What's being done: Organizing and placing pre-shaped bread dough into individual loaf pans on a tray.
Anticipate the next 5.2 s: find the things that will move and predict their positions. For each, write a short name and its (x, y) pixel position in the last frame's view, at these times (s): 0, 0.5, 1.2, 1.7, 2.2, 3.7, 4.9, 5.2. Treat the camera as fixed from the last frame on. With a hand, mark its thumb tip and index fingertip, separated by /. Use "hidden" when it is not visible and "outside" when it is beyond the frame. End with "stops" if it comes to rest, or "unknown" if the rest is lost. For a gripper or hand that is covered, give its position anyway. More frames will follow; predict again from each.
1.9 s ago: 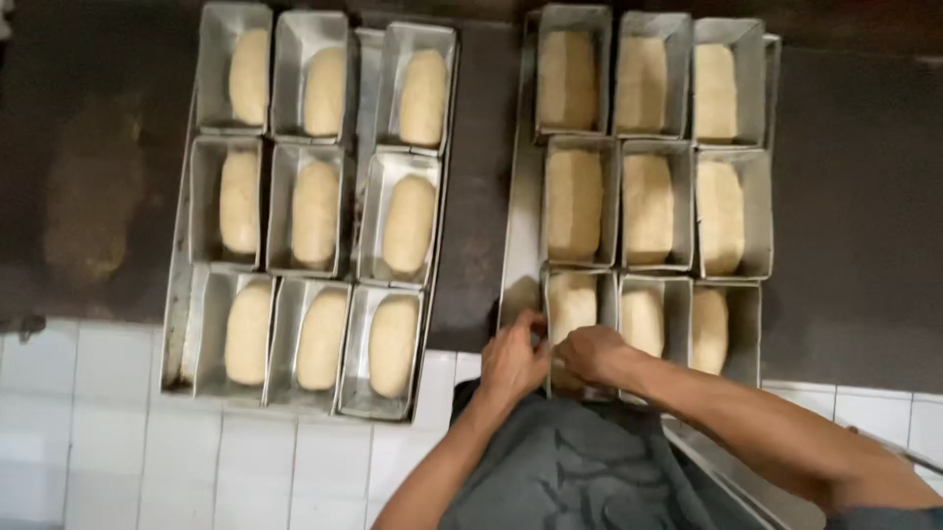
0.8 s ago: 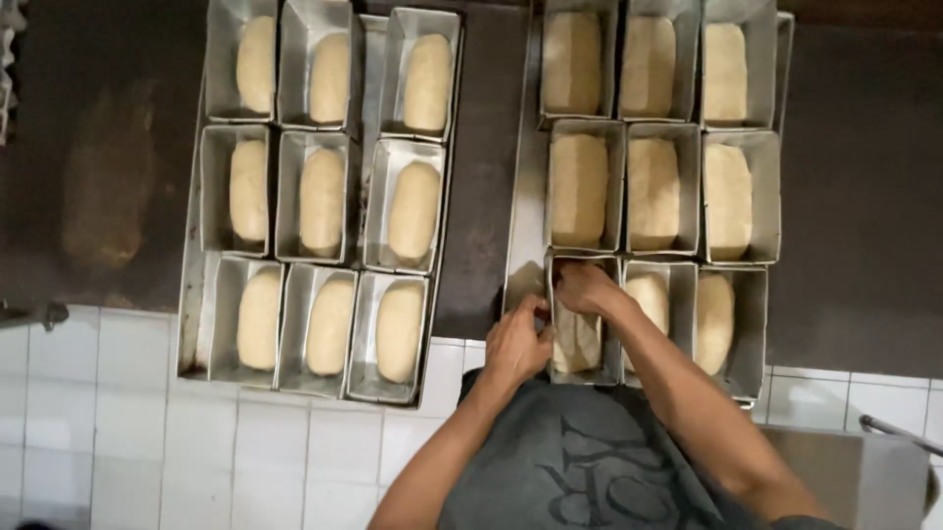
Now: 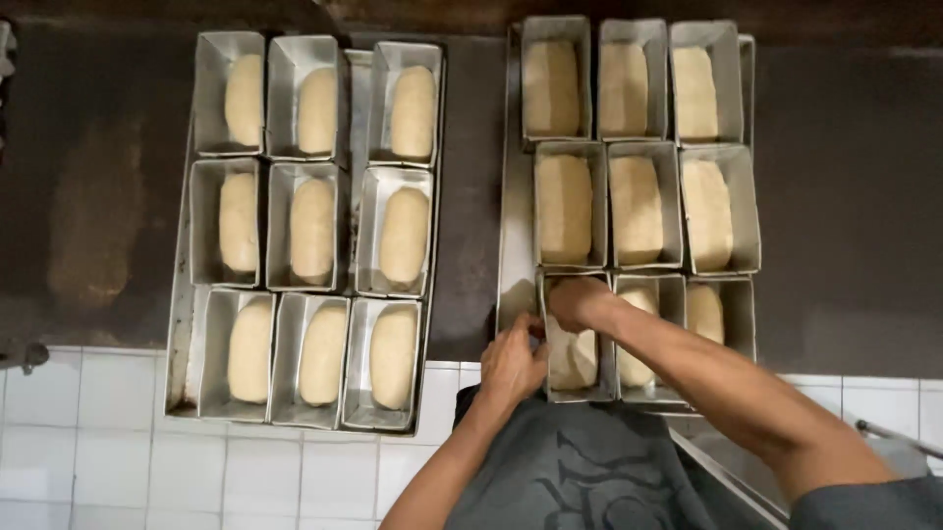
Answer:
left hand: (547, 346)/(538, 324) (548, 343)/(542, 323) (575, 351)/(571, 322) (629, 375)/(630, 340) stops
right hand: (572, 315)/(575, 312) (572, 370)/(575, 365) (641, 342)/(631, 341) (629, 318)/(620, 315) (630, 380)/(628, 374) (620, 362)/(614, 351) (628, 355)/(636, 352) (636, 382)/(646, 383)

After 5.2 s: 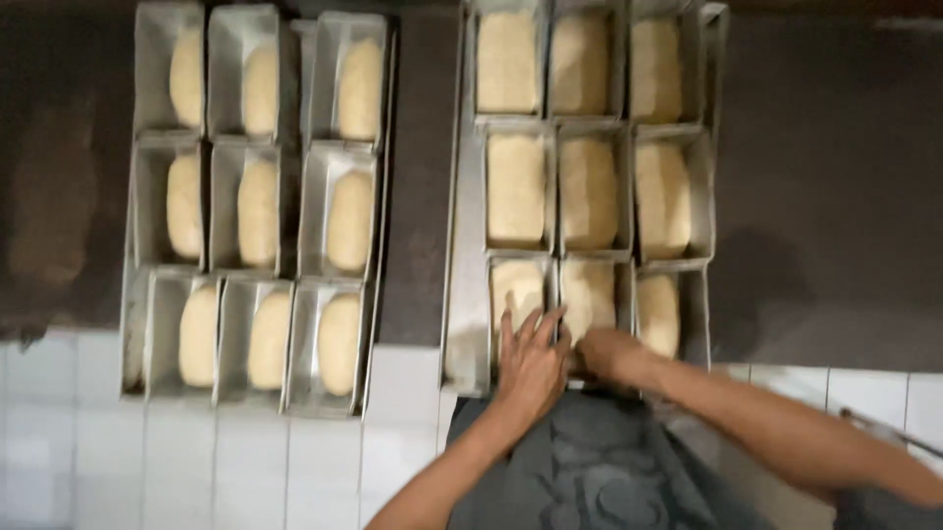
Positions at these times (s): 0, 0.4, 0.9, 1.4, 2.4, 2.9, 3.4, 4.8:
left hand: (560, 363)/(564, 333) (564, 368)/(566, 339) (561, 369)/(566, 335) (563, 371)/(567, 342) (564, 368)/(568, 336) (560, 361)/(567, 335) (560, 359)/(566, 328) (643, 389)/(650, 332)
right hand: (584, 373)/(596, 373) (570, 349)/(560, 340) (566, 287)/(564, 288) (575, 309)/(577, 303) (582, 370)/(586, 369) (570, 306)/(565, 300) (567, 313)/(572, 311) (649, 351)/(646, 350)

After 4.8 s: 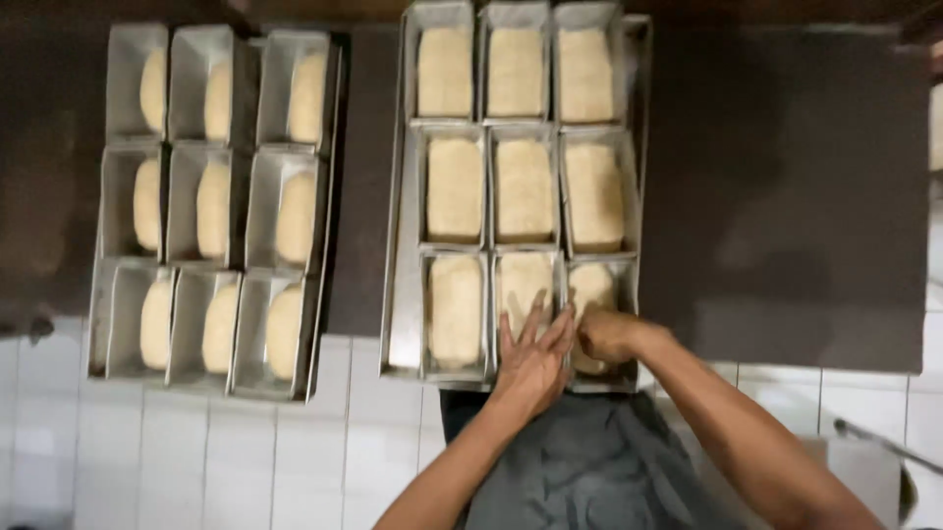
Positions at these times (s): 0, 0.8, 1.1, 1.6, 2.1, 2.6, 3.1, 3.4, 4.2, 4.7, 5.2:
left hand: (566, 370)/(571, 314) (563, 360)/(567, 313) (565, 359)/(569, 309) (567, 357)/(570, 311) (568, 360)/(570, 315) (563, 359)/(566, 312) (567, 358)/(570, 312) (568, 359)/(570, 314) (561, 357)/(569, 311) (491, 313)/(503, 296) (479, 310)/(477, 311)
right hand: (594, 338)/(592, 338) (569, 307)/(566, 285) (578, 329)/(577, 329) (578, 365)/(581, 362) (572, 301)/(573, 294) (588, 313)/(587, 303) (593, 363)/(592, 359) (570, 349)/(570, 341) (574, 300)/(571, 300) (576, 317)/(580, 312) (577, 338)/(560, 327)

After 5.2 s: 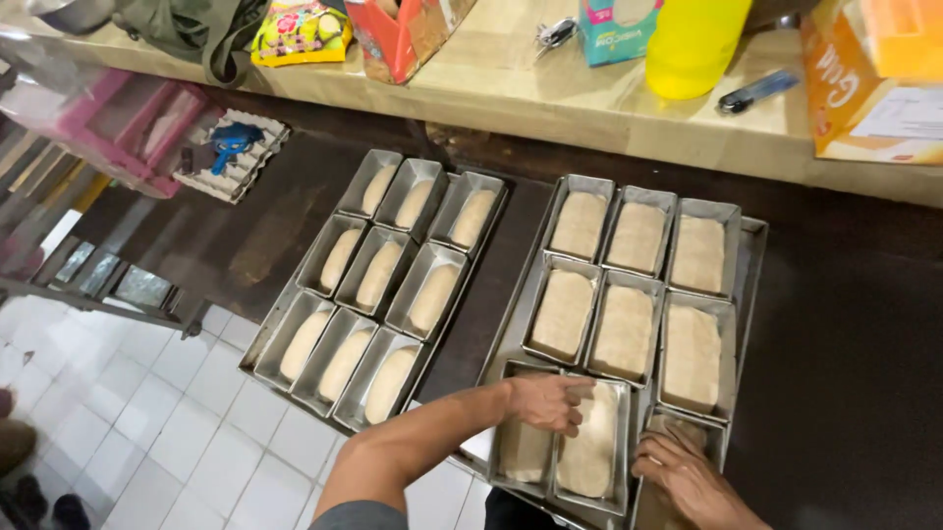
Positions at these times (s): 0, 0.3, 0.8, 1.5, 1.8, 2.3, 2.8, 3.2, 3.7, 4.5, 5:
metal loaf pan with dough: (528, 430) (515, 441) (524, 462) (572, 440) (592, 444) (596, 437) stops
metal loaf pan with dough: (592, 439) (588, 441) (495, 384) (505, 421) (528, 418) stops
metal loaf pan with dough: (678, 474) (675, 490) (656, 462) (655, 470) (659, 477) (668, 471) stops
left hand: (561, 425)/(559, 427) (543, 435)/(546, 435) (506, 431)/(499, 423) (545, 432)/(535, 438) (567, 431)/(556, 432) (580, 442)/(573, 419) (624, 466)/(631, 427) (625, 464)/(635, 425) (617, 471)/(632, 433) (621, 496)/(633, 440) (621, 497)/(632, 441)
right hand: (654, 490)/(637, 471) (644, 478)/(639, 462) (655, 445)/(659, 440) (678, 477)/(691, 478) (686, 480)/(701, 484) (688, 466)/(692, 469) (657, 486)/(654, 482) (642, 515)/(644, 511) (645, 448)/(647, 449) (652, 488)/(644, 479) (655, 438)/(650, 435)

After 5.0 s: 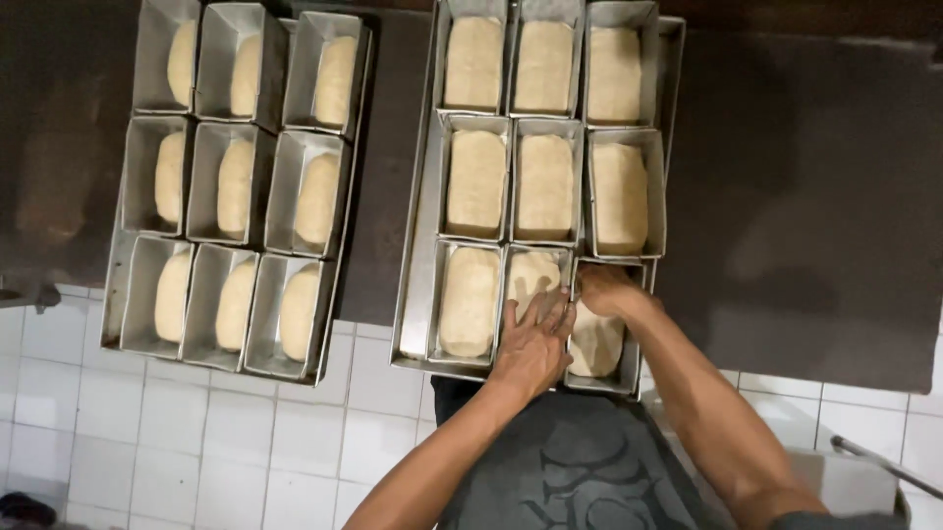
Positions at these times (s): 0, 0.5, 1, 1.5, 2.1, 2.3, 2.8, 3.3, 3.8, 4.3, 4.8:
left hand: (567, 361)/(571, 307) (489, 308)/(491, 303) (486, 319)/(484, 295) (486, 315)/(484, 299) (487, 314)/(483, 293) (487, 313)/(482, 293) (489, 320)/(486, 297) (417, 299)/(414, 296) (415, 294)/(418, 284) stops
right hand: (587, 286)/(582, 283) (525, 289)/(530, 294) (514, 352)/(523, 345) (527, 286)/(533, 285) (516, 357)/(516, 350) (515, 320)/(511, 317) (527, 280)/(518, 270) (468, 285)/(471, 284) (463, 346)/(468, 343) (459, 278)/(458, 271) (440, 347)/(456, 338)

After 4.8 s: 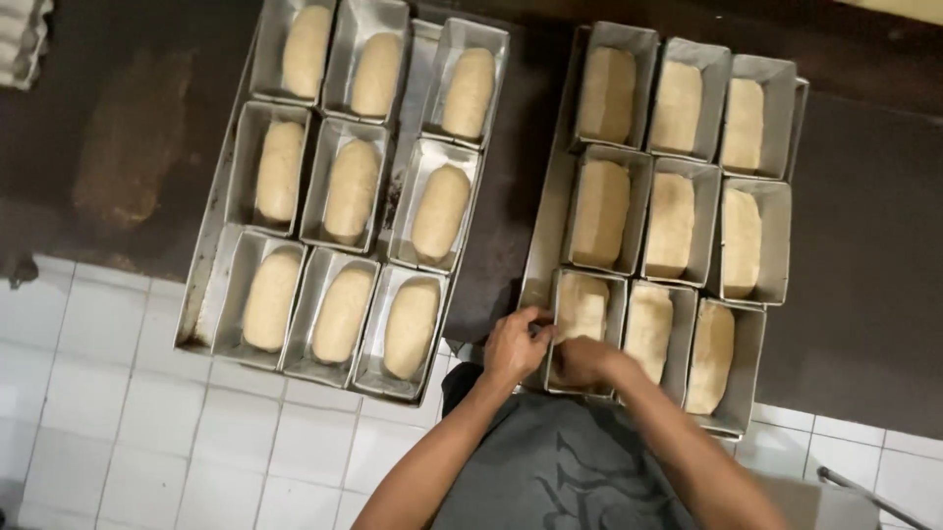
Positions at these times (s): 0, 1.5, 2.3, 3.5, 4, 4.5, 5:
left hand: (553, 328)/(547, 315) (557, 326)/(551, 317) (555, 326)/(550, 315) (579, 346)/(583, 307) (597, 421)/(630, 387) stops
right hand: (555, 375)/(565, 365) (560, 332)/(562, 322) (562, 309)/(568, 279) (656, 317)/(648, 286) (637, 319)/(630, 297) (651, 312)/(655, 290) (637, 308)/(633, 288)

